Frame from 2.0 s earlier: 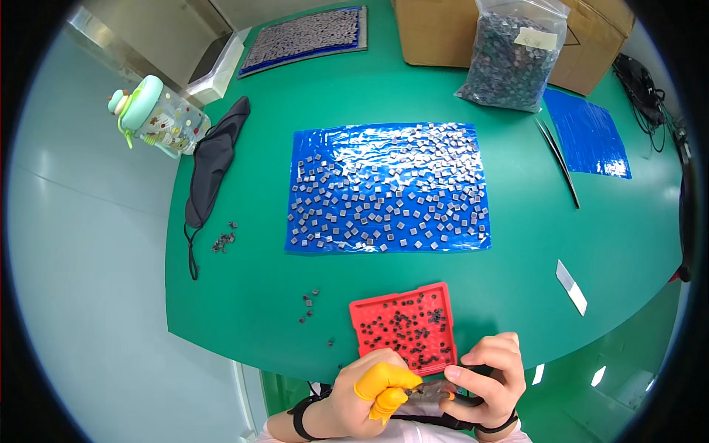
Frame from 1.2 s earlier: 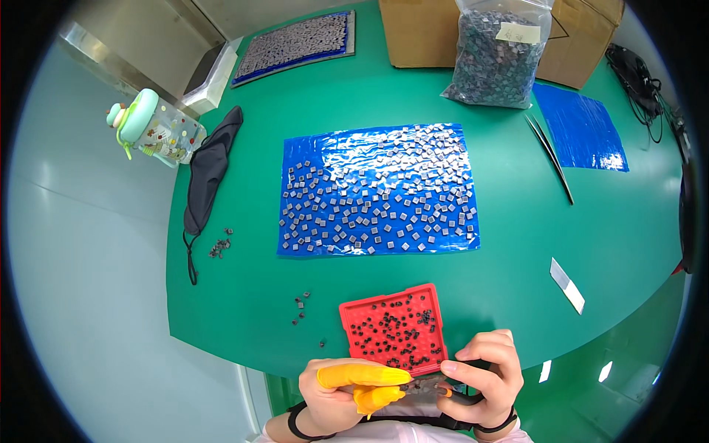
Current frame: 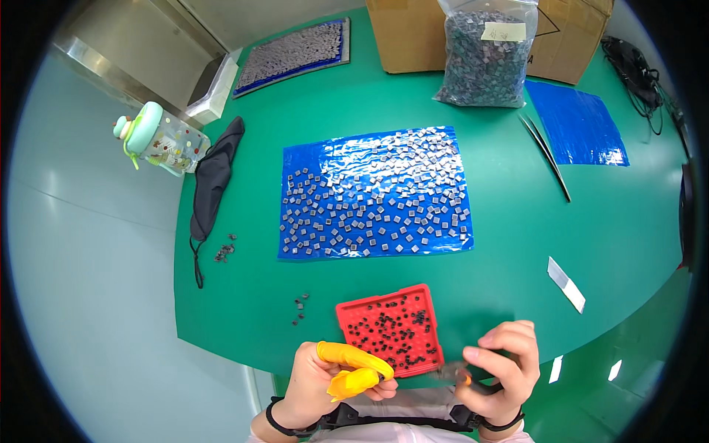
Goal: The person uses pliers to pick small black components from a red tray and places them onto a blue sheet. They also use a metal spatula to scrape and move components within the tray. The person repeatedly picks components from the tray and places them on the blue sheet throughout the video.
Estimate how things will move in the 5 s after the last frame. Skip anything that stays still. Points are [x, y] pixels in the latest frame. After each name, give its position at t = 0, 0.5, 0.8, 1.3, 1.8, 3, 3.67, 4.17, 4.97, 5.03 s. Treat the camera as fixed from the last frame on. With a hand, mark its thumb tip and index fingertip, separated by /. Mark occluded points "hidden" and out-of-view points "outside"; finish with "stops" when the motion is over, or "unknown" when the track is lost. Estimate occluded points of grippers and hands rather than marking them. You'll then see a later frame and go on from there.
black and orange pliers: [465, 375] [442, 348] [438, 350] [448, 344] [449, 345] [456, 340] [468, 340] [398, 407] [409, 386] [410, 386]
small dark square component: [297, 300] [297, 300] [297, 300] [297, 300] [297, 300] [297, 300] [320, 354] [345, 402] [357, 379] [355, 379]
left hand: [364, 376]/[380, 364] [366, 387]/[366, 360] [393, 371]/[404, 358] [361, 274]/[368, 256] [366, 226]/[375, 208] [274, 310]/[276, 290] [278, 336]/[276, 330] [345, 400]/[338, 380] [342, 376]/[339, 353] [344, 377]/[339, 353]
right hand: [463, 375]/[467, 355] [452, 362]/[449, 332] [447, 362]/[445, 335] [454, 359]/[460, 329] [451, 359]/[461, 331] [463, 355]/[468, 324] [461, 357]/[472, 328] [402, 408]/[392, 393] [417, 392]/[402, 369] [418, 392]/[404, 370]

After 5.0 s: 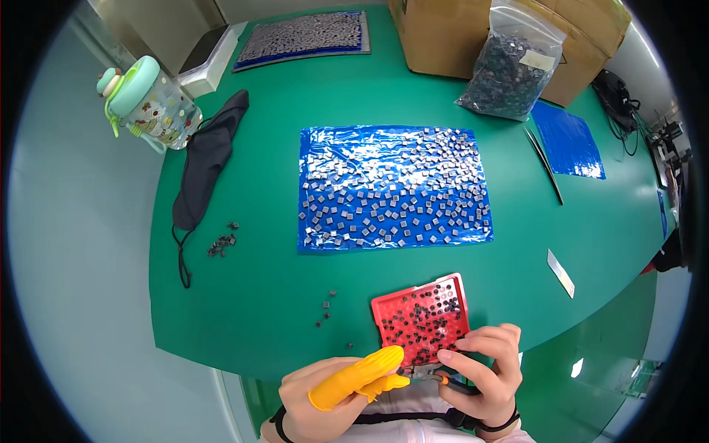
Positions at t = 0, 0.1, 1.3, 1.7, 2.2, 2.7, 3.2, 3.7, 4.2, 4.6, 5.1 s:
black and orange pliers: [443, 374] [443, 374] [453, 373] [460, 343] [483, 321] [486, 316] [481, 331] [456, 375] [460, 364] [455, 374] [459, 376]
small dark square component: [319, 323] [319, 323] [319, 323] [319, 323] [319, 323] [319, 323] [367, 350] [425, 377] [416, 369] [419, 373] [424, 376]
left hand: [380, 376]/[379, 351] [385, 376]/[382, 351] [399, 369]/[410, 354] [297, 328]/[315, 279] [161, 275]/[185, 244] [306, 343]/[305, 323] [348, 356]/[344, 347] [393, 382]/[394, 364] [382, 370]/[393, 356] [373, 374]/[389, 359] [407, 378]/[405, 360]
right hand: [446, 380]/[442, 358] [446, 380]/[444, 358] [449, 378]/[454, 357] [465, 356]/[467, 329] [488, 337]/[493, 308] [489, 332]/[495, 304] [478, 343]/[488, 317] [451, 380]/[455, 355] [459, 372]/[462, 344] [451, 379]/[455, 354] [452, 380]/[458, 358]

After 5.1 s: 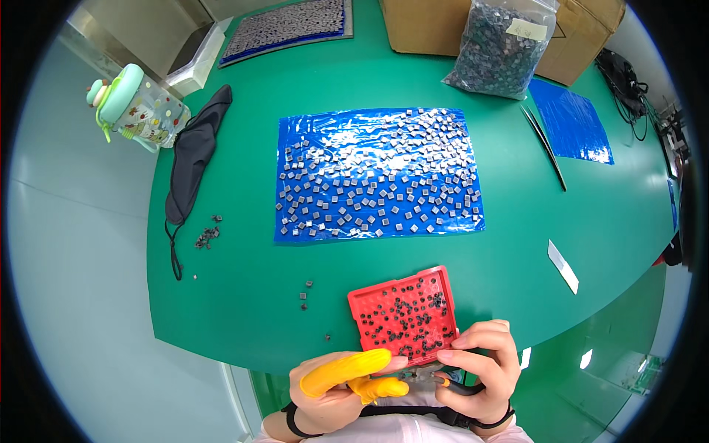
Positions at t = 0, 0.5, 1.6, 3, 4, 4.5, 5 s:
black and orange pliers: [443, 375] [440, 378] [437, 385] [442, 386] [443, 383] [441, 381] [464, 374]
small dark square component: [397, 376] [402, 379] [395, 388] hidden [401, 384] [402, 384] [379, 376]
left hand: [385, 375]/[382, 356] [398, 379]/[391, 365] [385, 385]/[386, 381] [404, 386]/[399, 370] [398, 386]/[390, 363] [383, 382]/[388, 363] [373, 379]/[381, 360]
right hand: [437, 379]/[442, 357] [438, 380]/[441, 358] [425, 393]/[431, 374] [437, 387]/[443, 368] [441, 382]/[442, 365] [436, 384]/[440, 361] [456, 374]/[463, 351]

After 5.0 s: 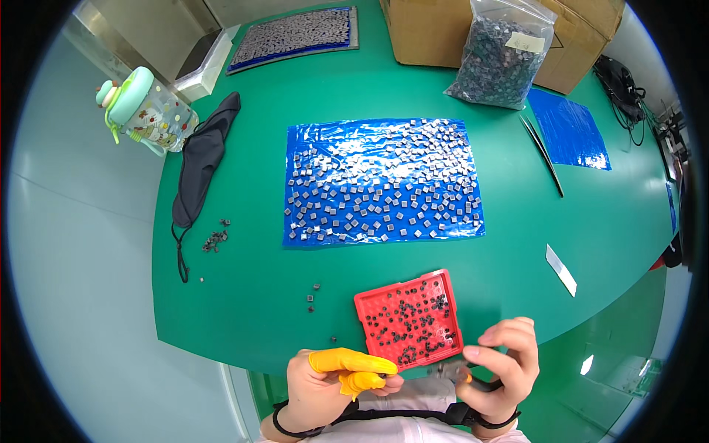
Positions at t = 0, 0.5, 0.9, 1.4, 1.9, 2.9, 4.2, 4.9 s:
black and orange pliers: [465, 373] [443, 350] [484, 301] [490, 293] stops
flat metal blade: [561, 270] [561, 270] [561, 270] [557, 269] [571, 273] [425, 401] [426, 393] [428, 392]
small dark square component: [383, 375] [404, 359] hidden hidden hidden [382, 405] stops
left hand: [377, 379]/[385, 360] [390, 362]/[391, 342] [368, 357]/[365, 341] [350, 372]/[349, 356] [372, 384]/[376, 370] [372, 401]/[374, 386] [373, 400]/[370, 386] [371, 395]/[374, 386]
right hand: [458, 375]/[464, 351] [453, 363]/[448, 337] [475, 321]/[494, 287] [556, 294]/[570, 266] [571, 286]/[570, 274] [436, 393]/[420, 393] [422, 396]/[405, 393] [423, 395]/[414, 392]

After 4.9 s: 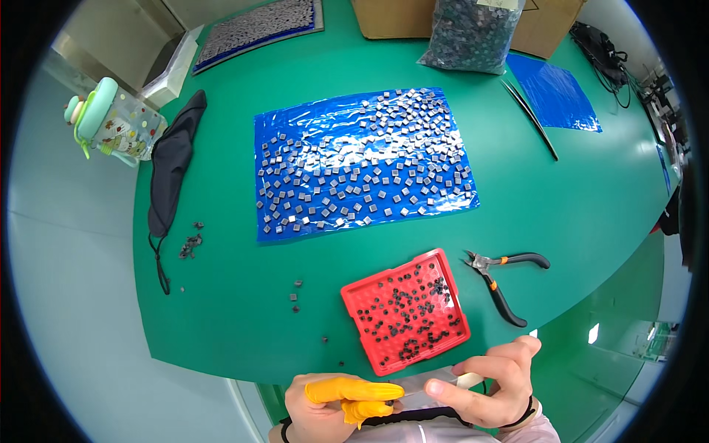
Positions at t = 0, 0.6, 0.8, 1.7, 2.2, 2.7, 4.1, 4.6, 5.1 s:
flat metal blade: [438, 387] [435, 386] [438, 380] [447, 396] [448, 391] [448, 394] [445, 381] [452, 373] [454, 375]
left hand: [375, 397]/[378, 385] [377, 393]/[378, 378] [377, 394]/[376, 378] [379, 396]/[381, 384] [377, 395]/[383, 385] [375, 390]/[380, 383] [376, 384]/[379, 379] [390, 400]/[379, 383] [390, 399]/[372, 366]
right hand: [434, 390]/[423, 389] [445, 383]/[432, 374] [457, 375]/[446, 373] [444, 391]/[447, 384] [442, 387]/[446, 381] [443, 393]/[447, 384] [435, 394]/[437, 391] [458, 385]/[458, 385] [448, 386]/[456, 383]

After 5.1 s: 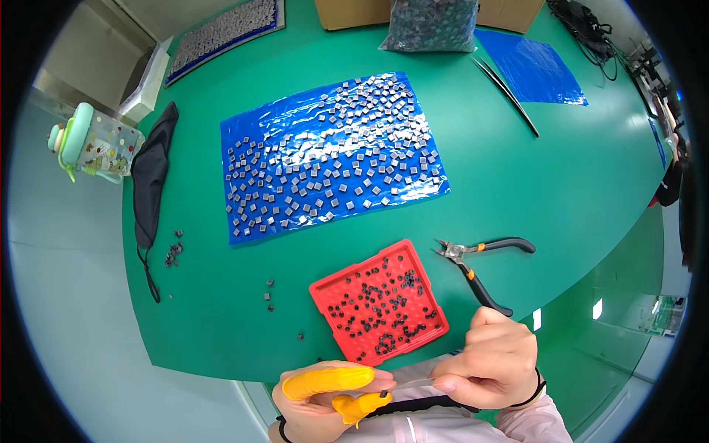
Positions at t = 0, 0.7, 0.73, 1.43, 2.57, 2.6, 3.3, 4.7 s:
flat metal blade: [428, 371] [430, 384] [430, 383] [435, 385] [432, 369] [432, 368] [434, 376] [537, 251]
small dark square component: [383, 393] [389, 393] [389, 393] [393, 393] [396, 394] [396, 393] [397, 389] [258, 377]
left hand: [372, 394]/[350, 362] [377, 396]/[356, 362] [377, 396]/[357, 362] [377, 395]/[351, 357] [381, 397]/[341, 357] [380, 396]/[345, 358] [380, 390]/[361, 359] [253, 381]/[216, 385]
right hand: [425, 382]/[434, 378] [429, 381]/[438, 377] [429, 381]/[438, 377] [433, 385]/[441, 380] [434, 381]/[439, 382] [434, 379]/[438, 381] [440, 371]/[435, 379] [543, 261]/[534, 263]

